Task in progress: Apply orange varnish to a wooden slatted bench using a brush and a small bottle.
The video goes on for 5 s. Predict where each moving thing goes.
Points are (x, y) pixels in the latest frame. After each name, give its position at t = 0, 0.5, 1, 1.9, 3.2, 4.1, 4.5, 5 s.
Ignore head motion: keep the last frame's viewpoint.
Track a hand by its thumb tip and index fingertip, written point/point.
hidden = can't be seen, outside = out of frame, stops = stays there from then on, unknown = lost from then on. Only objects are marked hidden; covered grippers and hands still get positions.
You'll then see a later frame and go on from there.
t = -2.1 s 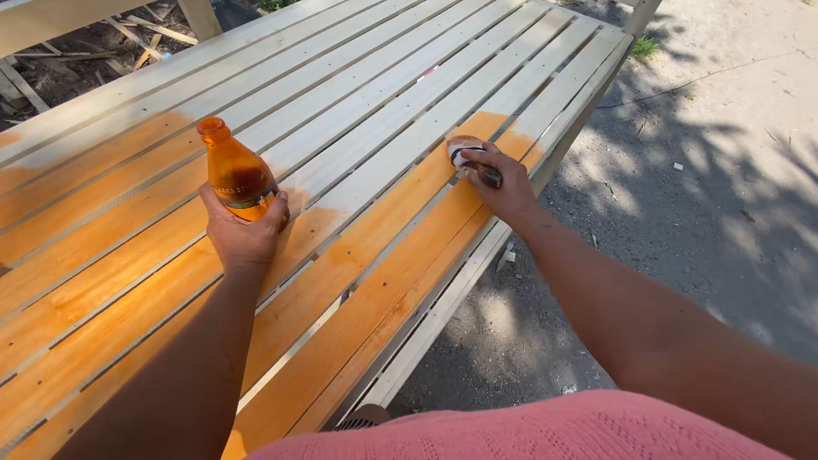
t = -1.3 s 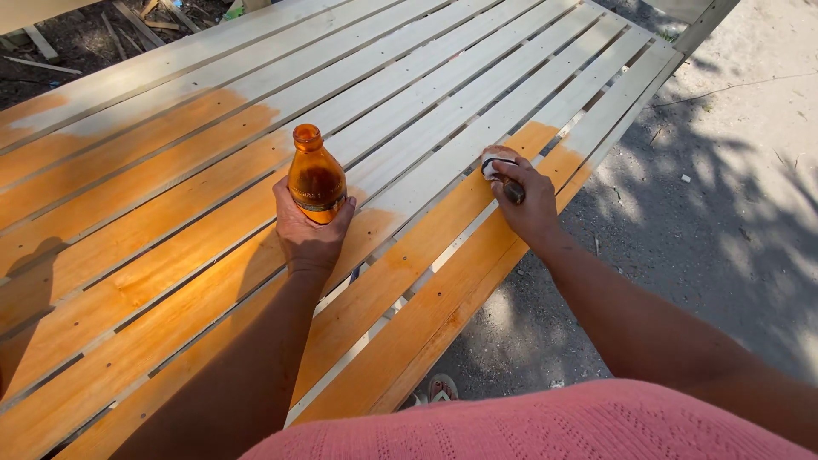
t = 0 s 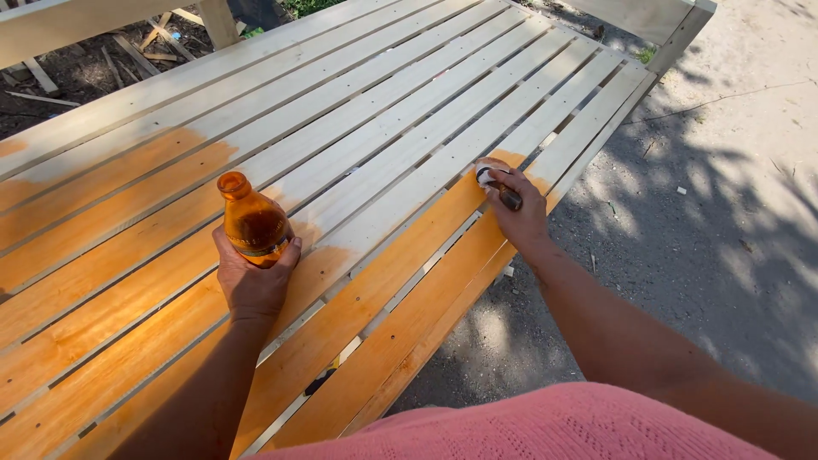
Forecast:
small amber varnish bottle: (254, 222) (241, 230) (242, 225) (240, 224) (235, 231) (238, 227) (248, 192) (284, 184)
cloth-wrapped brush: (493, 180) (422, 212) (324, 341) (490, 203) (432, 201) (414, 207) (389, 180) (384, 150)
left hand: (299, 240)/(248, 225) (287, 244)/(239, 229) (288, 239)/(240, 225) (289, 241)/(239, 226) (281, 246)/(236, 231) (286, 245)/(237, 225) (290, 227)/(251, 207) (286, 236)/(247, 180)
right hand: (491, 194)/(491, 173) (428, 236)/(418, 210) (352, 366)/(323, 355) (488, 229)/(479, 207) (430, 232)/(417, 212) (408, 230)/(405, 207) (408, 158)/(389, 167) (419, 127)/(398, 139)

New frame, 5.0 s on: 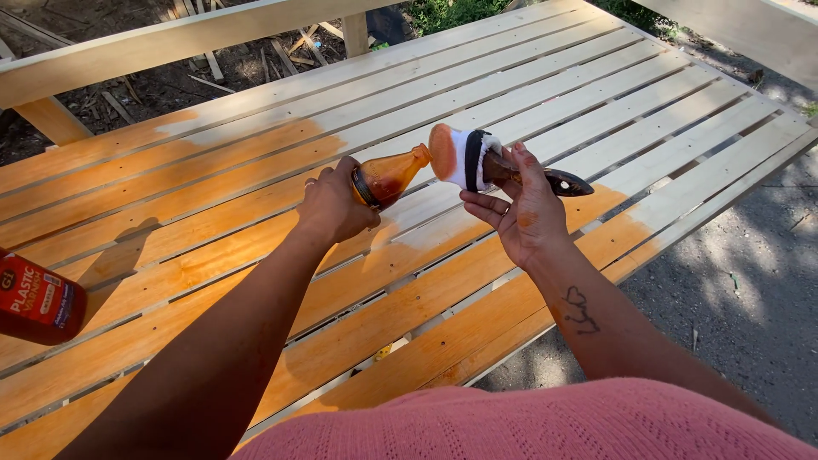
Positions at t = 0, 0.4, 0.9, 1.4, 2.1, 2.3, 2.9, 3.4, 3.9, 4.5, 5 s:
small amber varnish bottle: (386, 178) (401, 163) (380, 173) (325, 185) (334, 182) (333, 182) (330, 185) stops
cloth-wrapped brush: (486, 162) (479, 179) (455, 154) (443, 250) (456, 240) (542, 184) (562, 193) (507, 220) (494, 253) (439, 241) (543, 186)
left hand: (378, 224)/(356, 168) (370, 192)/(371, 138) (387, 220)/(360, 176) (362, 206)/(321, 187) (369, 203)/(326, 180) (367, 203)/(326, 180) (365, 205)/(322, 183) (363, 205)/(322, 183) (364, 204)/(323, 180) (364, 204)/(322, 184) (360, 206)/(318, 185)
right hand: (527, 146)/(501, 155) (496, 169)/(487, 172) (478, 144)/(465, 143) (440, 282)/(430, 257) (453, 271)/(447, 242) (524, 203)/(528, 185) (543, 210)/(548, 189) (503, 245)/(500, 217) (489, 286)/(487, 255) (428, 277)/(429, 246) (525, 198)/(529, 182)

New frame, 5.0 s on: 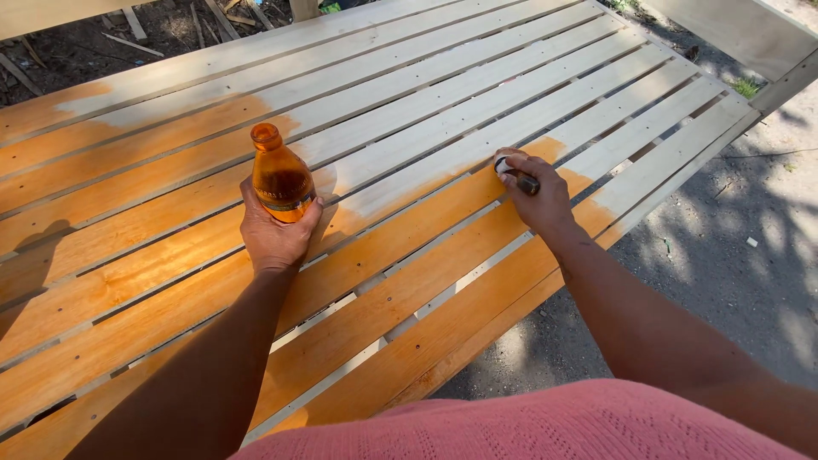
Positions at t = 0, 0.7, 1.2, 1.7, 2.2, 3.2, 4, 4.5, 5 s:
small amber varnish bottle: (281, 178) (283, 179) (283, 176) (340, 164) (358, 157) (225, 167) (233, 169) (230, 177) (237, 165)
cloth-wrapped brush: (511, 170) (507, 177) (499, 215) (450, 165) (442, 158) (357, 228) (408, 186) (381, 235) (336, 226)
left hand: (323, 201)/(273, 179) (323, 201)/(275, 180) (321, 204)/(278, 180) (357, 214)/(320, 176) (337, 196)/(323, 142) (275, 190)/(222, 174) (276, 192)/(223, 172) (276, 193)/(225, 173) (283, 190)/(233, 170)
right hand: (494, 183)/(497, 166) (495, 185)/(503, 169) (496, 237)/(491, 210) (477, 157)/(464, 151) (468, 152)/(454, 148) (362, 254)/(349, 228) (411, 212)/(403, 186) (390, 263)/(381, 232) (336, 264)/(323, 232)

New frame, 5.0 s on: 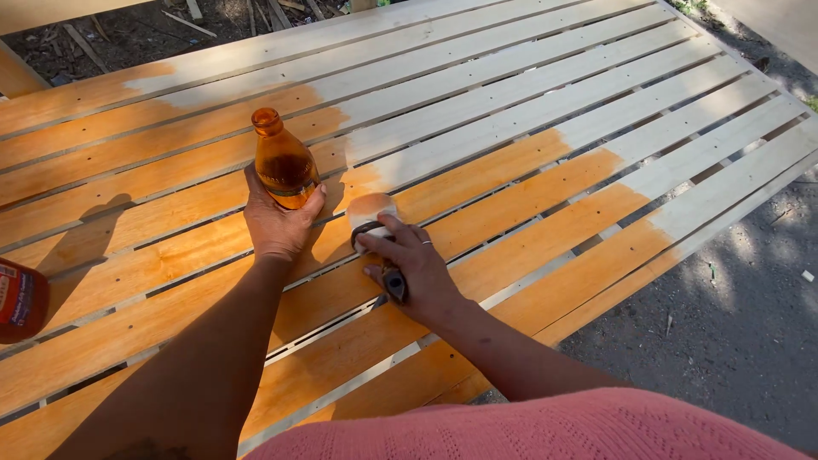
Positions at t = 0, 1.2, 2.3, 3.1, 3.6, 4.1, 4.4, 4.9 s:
cloth-wrapped brush: (376, 234) (480, 155) (498, 127) (442, 149) (504, 138) (474, 167) (394, 203) (434, 182)
left hand: (327, 191)/(279, 167) (319, 193)/(270, 163) (311, 193)/(262, 166) (314, 194)/(267, 168) stops
right hand: (371, 273)/(363, 239) (465, 166)/(473, 145) (491, 139)/(493, 118) (430, 163)/(435, 142) (489, 148)/(491, 131) (472, 187)/(468, 162) (391, 231)/(383, 203) (425, 204)/(424, 179)

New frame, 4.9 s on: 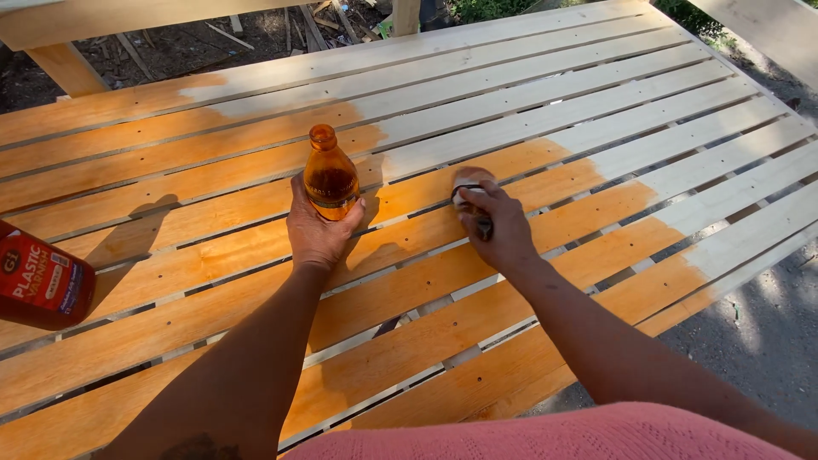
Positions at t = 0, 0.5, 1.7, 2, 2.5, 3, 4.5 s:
small amber varnish bottle: (330, 175) (335, 166) (436, 207) (442, 197) (475, 141) (459, 123) (287, 144)
cloth-wrapped brush: (473, 195) (541, 182) (661, 225) (663, 221) (571, 137) (543, 120) (456, 158)
left hand: (363, 198)/(320, 170) (363, 201)/(326, 173) (472, 226)/(430, 211) (477, 219)/(438, 200) (464, 185)/(446, 130) (434, 169)/(425, 112) (332, 159)/(271, 149)
right hand: (462, 217)/(463, 192) (528, 194)/(530, 176) (632, 247)/(647, 222) (633, 243)/(646, 217) (626, 128)/(569, 128) (569, 111)/(540, 106) (462, 183)/(457, 152)

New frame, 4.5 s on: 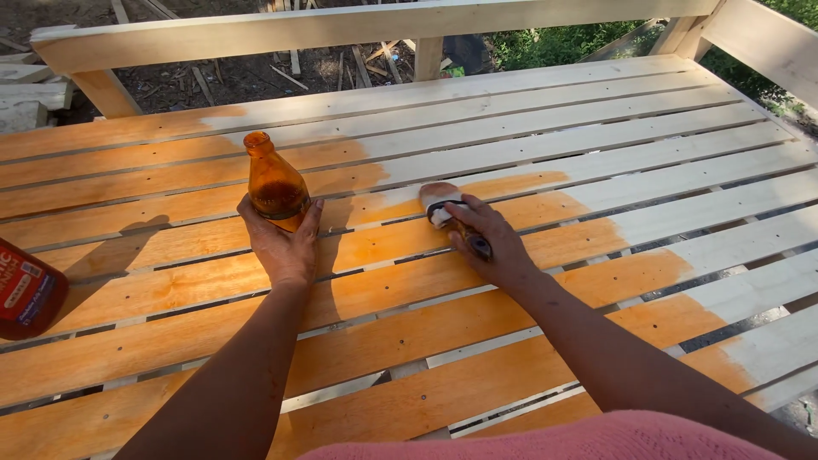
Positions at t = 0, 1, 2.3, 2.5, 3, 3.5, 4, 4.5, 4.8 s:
cloth-wrapped brush: (449, 211) (428, 192) (397, 178) (361, 176) (351, 168) (384, 162) (486, 156) (506, 161) (350, 189)
right hand: (453, 237)/(450, 204) (419, 208)/(425, 179) (391, 189)/(394, 167) (361, 190)/(357, 166) (346, 175)/(349, 161) (377, 167)/(380, 157) (476, 160)/(487, 165) (504, 168)/(504, 156) (353, 201)/(347, 180)

